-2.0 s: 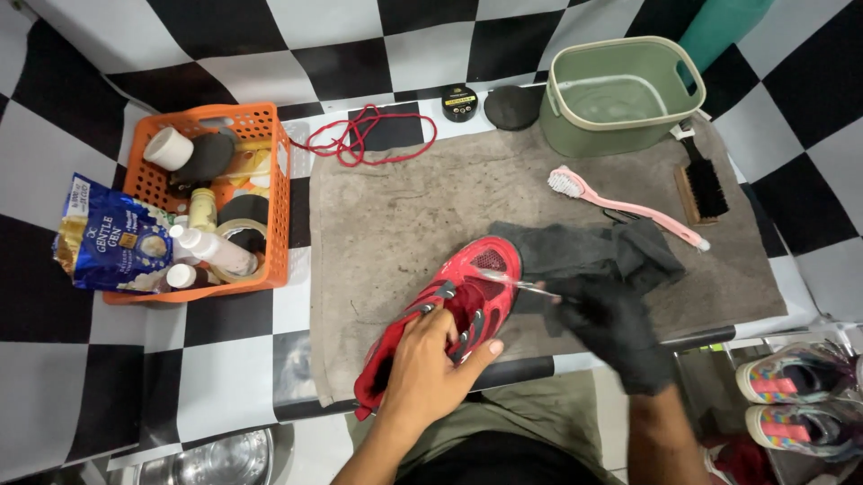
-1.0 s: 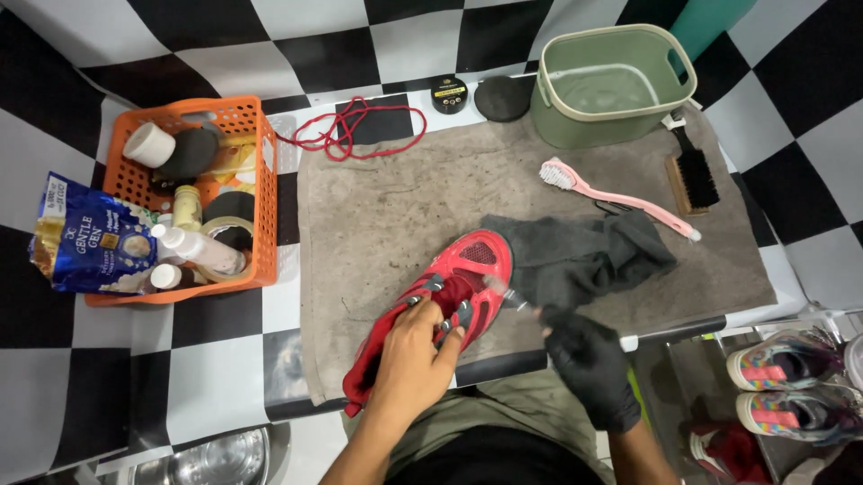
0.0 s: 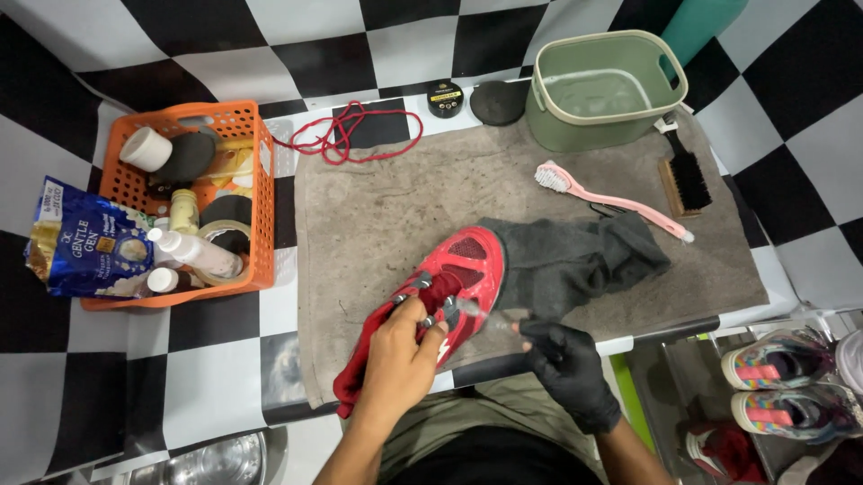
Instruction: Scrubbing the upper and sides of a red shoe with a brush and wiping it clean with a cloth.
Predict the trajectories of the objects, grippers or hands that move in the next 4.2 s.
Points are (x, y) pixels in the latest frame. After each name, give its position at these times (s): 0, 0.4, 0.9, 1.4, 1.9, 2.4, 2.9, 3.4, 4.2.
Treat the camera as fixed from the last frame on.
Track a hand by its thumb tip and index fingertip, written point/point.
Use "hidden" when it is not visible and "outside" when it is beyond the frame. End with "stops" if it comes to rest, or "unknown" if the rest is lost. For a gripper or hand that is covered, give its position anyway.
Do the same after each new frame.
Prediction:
red and grey sneaker: (429, 310) (421, 308) (418, 306) (413, 311) (420, 312) (421, 303) (437, 285) (434, 286) (454, 297)
clear toothbrush: (494, 321) (483, 339) (517, 283) (577, 186) (625, 107) (601, 176) (494, 288) (484, 284) (496, 286)
left hand: (440, 324)/(425, 331) (423, 312)/(400, 326) (418, 305)/(404, 318) (420, 301)/(402, 313) (410, 316)/(384, 298) (405, 280)/(398, 275) (403, 275)/(412, 250) (390, 306)/(407, 252) (439, 321)/(435, 278)
right hand: (523, 348)/(517, 332) (512, 348)/(500, 335) (544, 295)/(545, 271) (598, 80)/(601, 89) (646, 105)/(649, 117) (643, 199)/(626, 188) (519, 306)/(515, 289) (510, 303)/(508, 290) (526, 310)/(519, 297)

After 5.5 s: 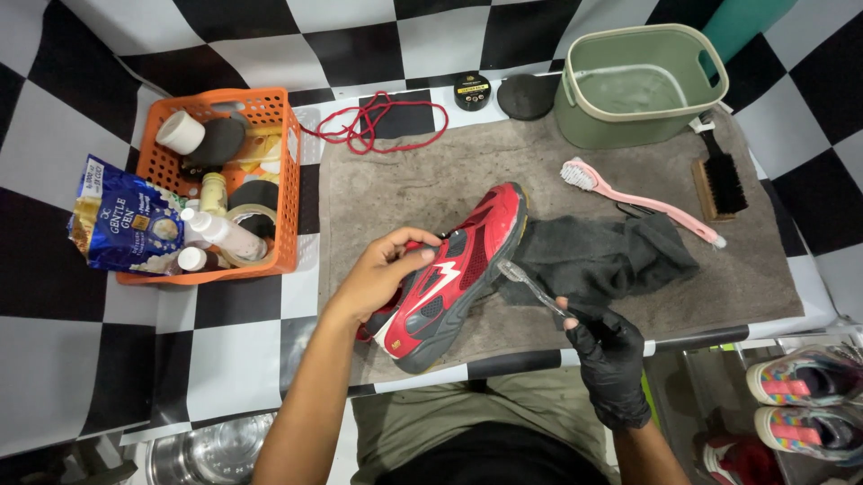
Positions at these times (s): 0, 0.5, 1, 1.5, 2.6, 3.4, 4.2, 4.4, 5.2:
clear toothbrush: (539, 292) (532, 291) (511, 289) (482, 321) (465, 319) (474, 272) stops
pale pink spray bottle: (227, 234) (227, 234) (227, 234) (227, 234) (227, 234) (227, 234) (343, 354) (376, 344) (372, 333)
left hand: (432, 255)/(439, 247) (424, 270)/(439, 248) (424, 281)/(444, 248) (420, 277)/(441, 242) (402, 278)/(422, 227) (284, 244)/(247, 237) (340, 356)/(367, 356) (394, 330)/(385, 359) (390, 318)/(380, 350)
right hand: (567, 319)/(564, 304) (559, 318)/(556, 303) (541, 313)/(534, 298) (524, 335)/(512, 317) (495, 315)/(492, 303) (498, 292)/(503, 279) (491, 295)/(496, 280) (501, 298)/(496, 284) (499, 297)/(494, 282)

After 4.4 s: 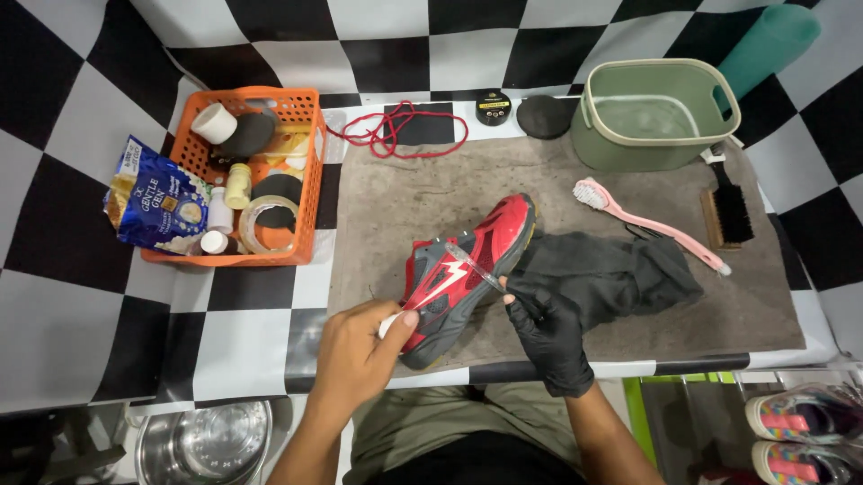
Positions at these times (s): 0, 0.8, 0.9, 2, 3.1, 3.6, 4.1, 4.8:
red and grey sneaker: (461, 278) (461, 278) (461, 278) (461, 278) (471, 289) (464, 282) (462, 223) (455, 223)
clear toothbrush: (483, 272) (481, 270) (481, 269) (481, 269) (507, 252) (594, 184) (677, 119) (505, 222)
pale pink spray bottle: (388, 327) (384, 318) (381, 316) (251, 214) (262, 219) stops
left hand: (408, 314)/(395, 344) (403, 304)/(390, 335) (402, 300)/(397, 335) (249, 205)/(238, 196) (427, 266)/(440, 283) (443, 273)/(429, 296) (435, 222)/(440, 231) (379, 204)/(434, 226)
right hand: (509, 297)/(506, 283) (508, 296)/(505, 282) (507, 296)/(505, 281) (497, 293)/(503, 277) (526, 266)/(531, 251) (658, 109)/(662, 122) (702, 127)/(688, 135) (519, 241)/(522, 231)

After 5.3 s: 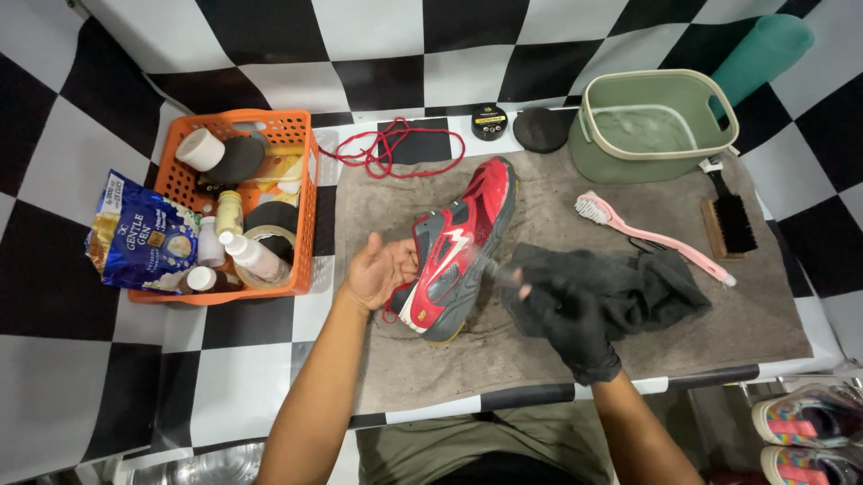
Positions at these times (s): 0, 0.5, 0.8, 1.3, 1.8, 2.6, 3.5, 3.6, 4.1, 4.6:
clear toothbrush: (502, 273) (482, 311) (490, 294) (508, 266) (511, 261) (482, 289) (485, 286) (488, 280) (466, 328) (460, 314)
left hand: (372, 231)/(431, 249) (369, 231)/(431, 250) (367, 230)/(431, 249) (368, 232)/(430, 248) (367, 232)/(432, 245) (364, 230)/(434, 246) (351, 227)/(435, 250) stops
right hand: (516, 285)/(522, 272) (493, 310)/(502, 308) (497, 314)/(503, 302) (529, 276)/(528, 265) (535, 271)/(536, 259) (499, 283)/(495, 269) (491, 298)/(483, 281) (497, 289)/(487, 273) (486, 329)/(483, 315) (479, 324)/(489, 315)

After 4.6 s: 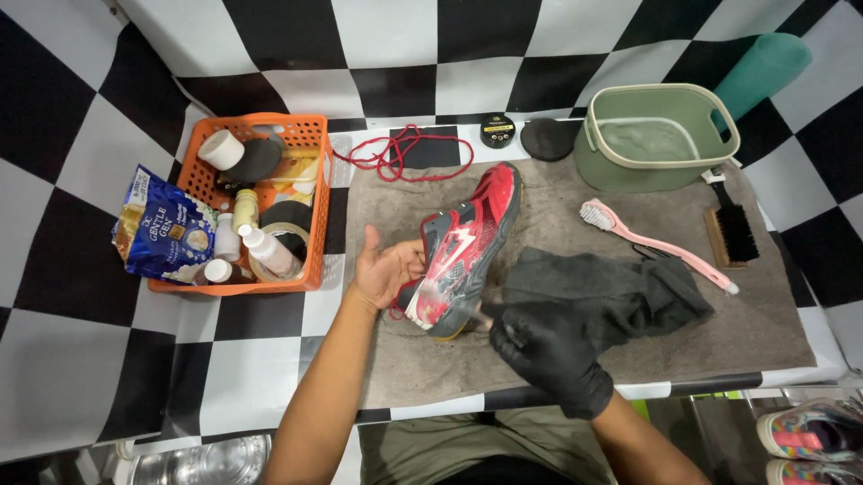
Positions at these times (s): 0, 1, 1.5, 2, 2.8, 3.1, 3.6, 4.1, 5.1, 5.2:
clear toothbrush: (468, 310) (507, 295) (512, 276) (503, 268) (495, 262) (563, 211) (650, 145) (669, 163) (496, 244) (489, 267)
right hand: (486, 319)/(496, 311) (527, 298)/(526, 285) (540, 273)/(541, 255) (533, 259)/(526, 247) (516, 260)/(505, 247) (592, 203)/(578, 193) (667, 139)/(664, 141) (697, 173)/(690, 170) (514, 256)/(507, 246) (511, 263)/(501, 252)

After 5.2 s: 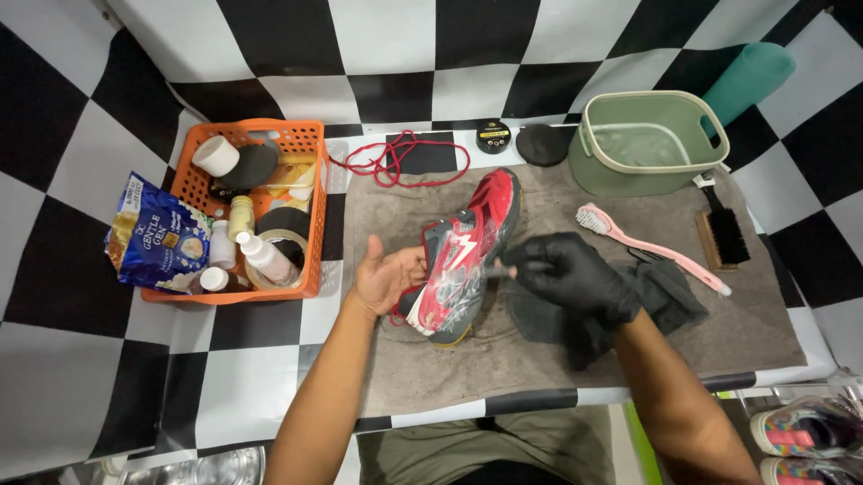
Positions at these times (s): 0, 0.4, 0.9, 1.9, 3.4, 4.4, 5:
clear toothbrush: (488, 272) (490, 275) (477, 240) (483, 247) (510, 237) (514, 287) (511, 298)
left hand: (366, 235)/(444, 258) (367, 237)/(438, 259) (365, 235)/(440, 261) (365, 233)/(448, 244) stops
right hand: (510, 268)/(501, 257) (501, 269)/(494, 252) (500, 259)/(489, 243) (503, 242)/(497, 229) (534, 259)/(526, 246) (528, 305)/(527, 295) (531, 308)/(532, 296)

